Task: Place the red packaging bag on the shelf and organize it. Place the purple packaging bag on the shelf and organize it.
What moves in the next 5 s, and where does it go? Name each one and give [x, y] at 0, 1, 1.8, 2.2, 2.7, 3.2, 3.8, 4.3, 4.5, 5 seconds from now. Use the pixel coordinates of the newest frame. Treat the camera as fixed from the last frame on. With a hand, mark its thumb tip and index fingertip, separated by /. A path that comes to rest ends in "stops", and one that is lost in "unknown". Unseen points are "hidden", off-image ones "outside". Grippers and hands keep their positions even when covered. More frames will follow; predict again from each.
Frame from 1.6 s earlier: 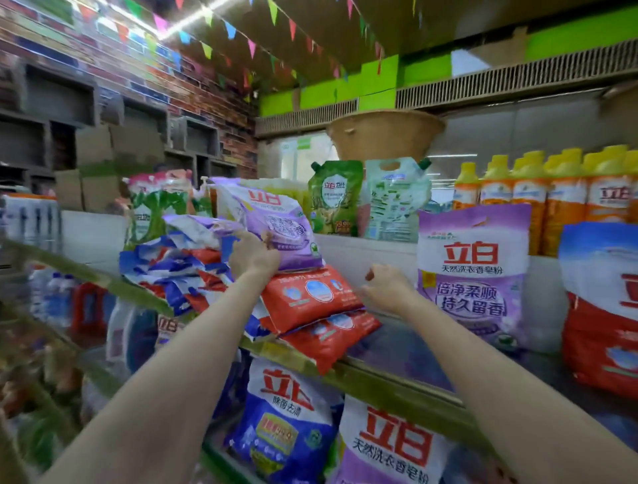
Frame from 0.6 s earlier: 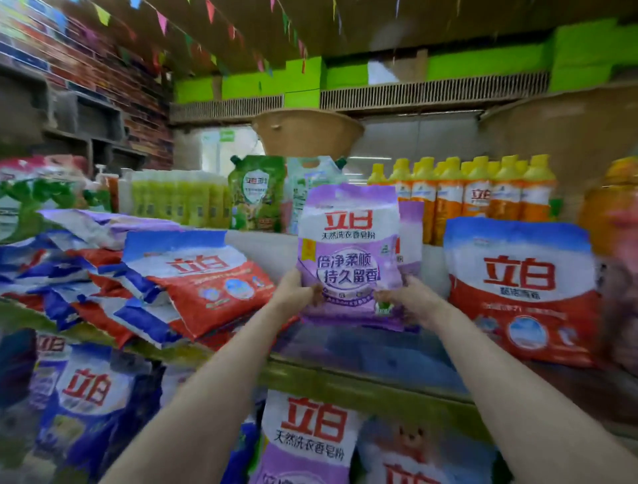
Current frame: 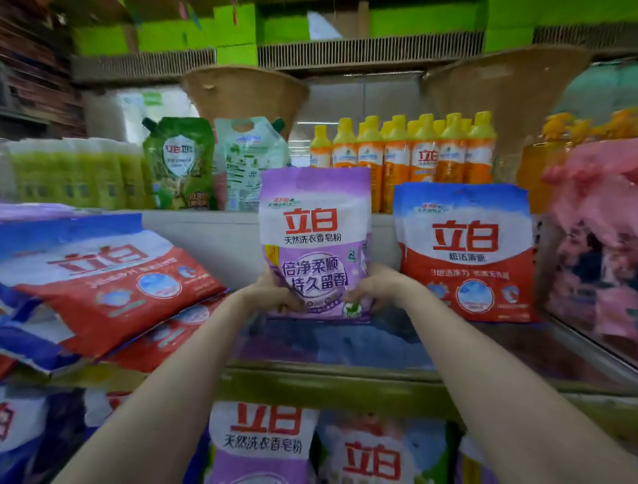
red and blue detergent bag: [105, 279] [105, 279] [89, 268] [198, 223] [421, 245] [484, 257] [494, 257] [477, 258] stops
purple detergent bag: [35, 213] [35, 213] [35, 213] [35, 213] [35, 213] [35, 213] [35, 213] [35, 213] [35, 213] outside
left hand: [300, 319]/[297, 293] [234, 272]/[218, 261] [54, 255]/[44, 254] [101, 175]/[111, 184] [354, 242]/[344, 234] [437, 303]/[406, 274] [421, 311]/[401, 299] [196, 320]/[176, 300] [60, 321]/[38, 308] outside
right hand: [345, 301]/[348, 293] [304, 287]/[314, 274] [204, 285]/[214, 283] [243, 263]/[245, 269] [446, 287]/[438, 265] [506, 301]/[522, 268] [527, 305]/[529, 291] [292, 313]/[304, 286] [207, 307]/[223, 273] [108, 252]/[134, 235]

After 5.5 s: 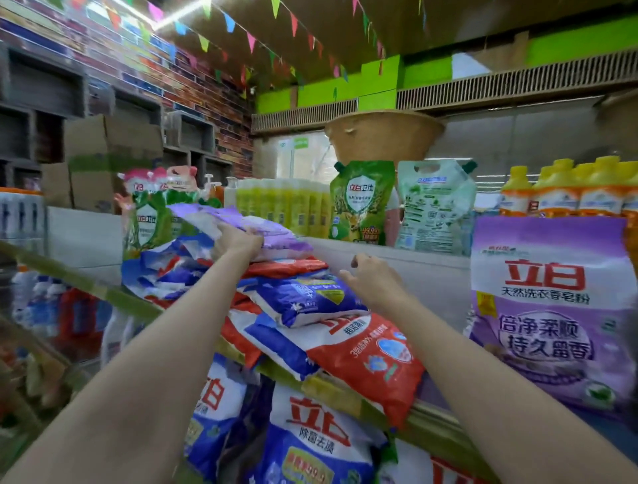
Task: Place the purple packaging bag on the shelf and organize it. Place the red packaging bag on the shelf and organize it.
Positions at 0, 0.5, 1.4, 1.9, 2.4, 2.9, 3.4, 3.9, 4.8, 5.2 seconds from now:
purple detergent bag: [244, 232] [291, 234] [508, 284] [528, 299] [532, 299] [548, 304] stops
red and blue detergent bag: [274, 267] [274, 267] [274, 267] [274, 267] [274, 267] [274, 267] [274, 267] [264, 257] [371, 268] [608, 362]
left hand: [251, 233]/[216, 226] [272, 221]/[271, 216] [499, 367]/[490, 337] [516, 412]/[464, 339] [493, 383]/[456, 345] [338, 358]/[307, 314] [252, 293]/[216, 281] [254, 255]/[232, 261] [319, 324]/[314, 299] [540, 429]/[498, 385]
right hand: [342, 267]/[354, 264] [389, 232]/[384, 260] [564, 374]/[564, 321] [575, 384]/[591, 346] [575, 374]/[622, 362] [437, 374]/[456, 332] [330, 318]/[352, 287] [330, 262]/[342, 245] [414, 367]/[421, 337] outside

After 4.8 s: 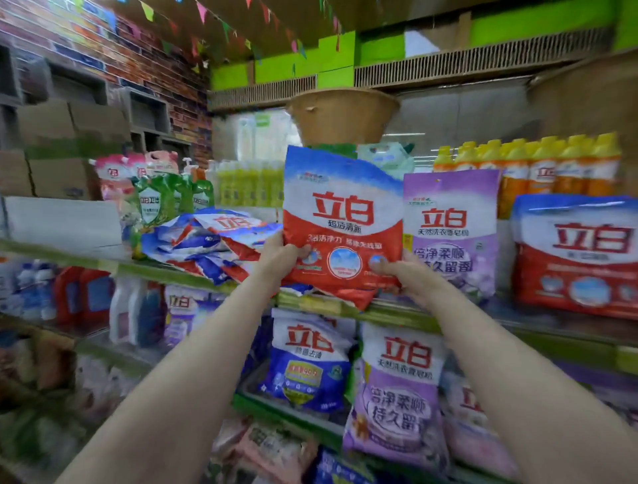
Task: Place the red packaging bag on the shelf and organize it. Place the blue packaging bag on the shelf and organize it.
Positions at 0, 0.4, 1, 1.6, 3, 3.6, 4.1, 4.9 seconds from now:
red and blue detergent bag: [343, 220] [468, 258] [586, 261] [577, 258] hidden hidden [576, 256] [576, 256]
blue detergent bag: [292, 249] [292, 249] [292, 249] [292, 249] [297, 245] [324, 211] [365, 217] [364, 231]
left hand: [315, 252]/[310, 239] [433, 293]/[417, 280] [551, 286]/[522, 270] [547, 287]/[516, 272] [286, 230]/[269, 243] [298, 217]/[296, 206] [330, 223]/[331, 226] [304, 237]/[300, 235]
right hand: [370, 270]/[374, 257] [516, 319]/[516, 294] [637, 311]/outside outside [334, 242]/[339, 239] [344, 241]/[345, 236] [385, 243]/[393, 239] [357, 244]/[369, 225]

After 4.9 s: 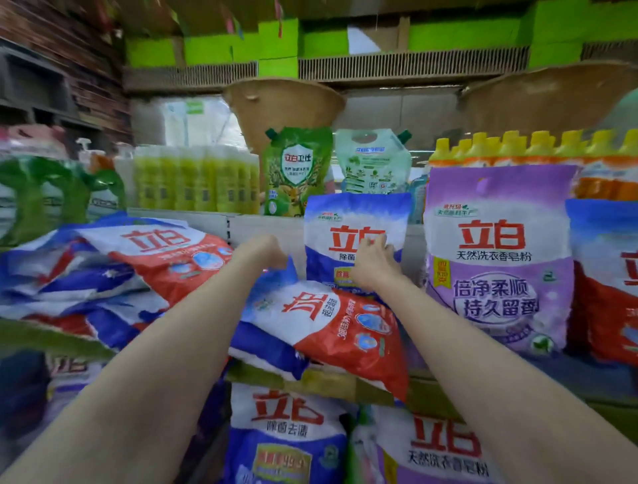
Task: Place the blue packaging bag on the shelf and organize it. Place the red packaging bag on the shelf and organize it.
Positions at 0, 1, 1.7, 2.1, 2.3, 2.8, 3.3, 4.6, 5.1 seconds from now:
red and blue detergent bag: [329, 327] [326, 321] [306, 277] [331, 253] [360, 252] [521, 271] [608, 268] [570, 277] [570, 277]
left hand: [277, 260]/[269, 256] [323, 282]/[290, 292] [371, 287]/[336, 306] [341, 282]/[339, 268] [359, 279]/[354, 274] [592, 311]/[566, 308] outside/[616, 310] [441, 347]/[392, 316] [234, 303]/[190, 288]
right hand: [356, 269]/[369, 240] [321, 361]/[324, 310] [339, 326]/[335, 325] [379, 311]/[388, 302] [434, 316]/[429, 310] outside outside [517, 350]/[508, 294] [319, 304]/[324, 265]

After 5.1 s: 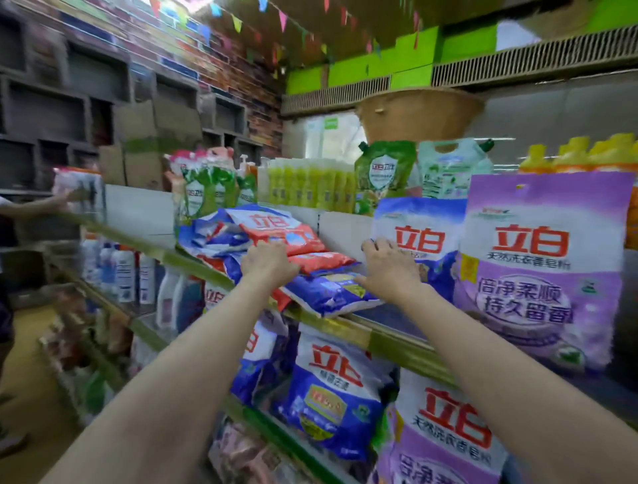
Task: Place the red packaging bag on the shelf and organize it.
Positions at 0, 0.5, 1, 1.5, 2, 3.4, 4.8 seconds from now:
red and blue detergent bag: [274, 230] [276, 232] [279, 218] [355, 216] outside outside hidden
left hand: [294, 261]/[272, 249] [279, 233]/[257, 240] [270, 222]/[262, 224] [326, 229]/[324, 217] [582, 284]/[572, 266] [623, 377]/[563, 316] [259, 251]/[255, 234]
right hand: [350, 273]/[363, 247] [322, 247]/[335, 234] [329, 240]/[342, 234] [369, 248]/[380, 243] outside outside [300, 258]/[314, 240]

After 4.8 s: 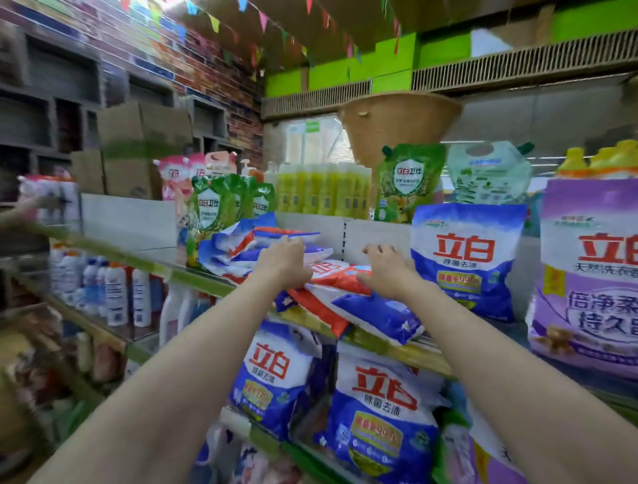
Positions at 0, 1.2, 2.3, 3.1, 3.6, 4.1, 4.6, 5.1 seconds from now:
red and blue detergent bag: [264, 237] [264, 237] [272, 232] [304, 236] [318, 218] [368, 204] [363, 231] [359, 228]
left hand: [308, 269]/[298, 248] [334, 254]/[327, 247] [268, 237]/[264, 233] [303, 228]/[274, 218] [297, 232]/[299, 220] [344, 215]/[339, 215] [341, 225]/[342, 228] [304, 245]/[296, 246]
right hand: [357, 274]/[365, 253] [356, 246]/[373, 245] [321, 253]/[329, 249] [354, 246]/[357, 263] [336, 241]/[341, 243] [383, 231]/[396, 227] [396, 234]/[417, 225] [336, 253]/[345, 252]

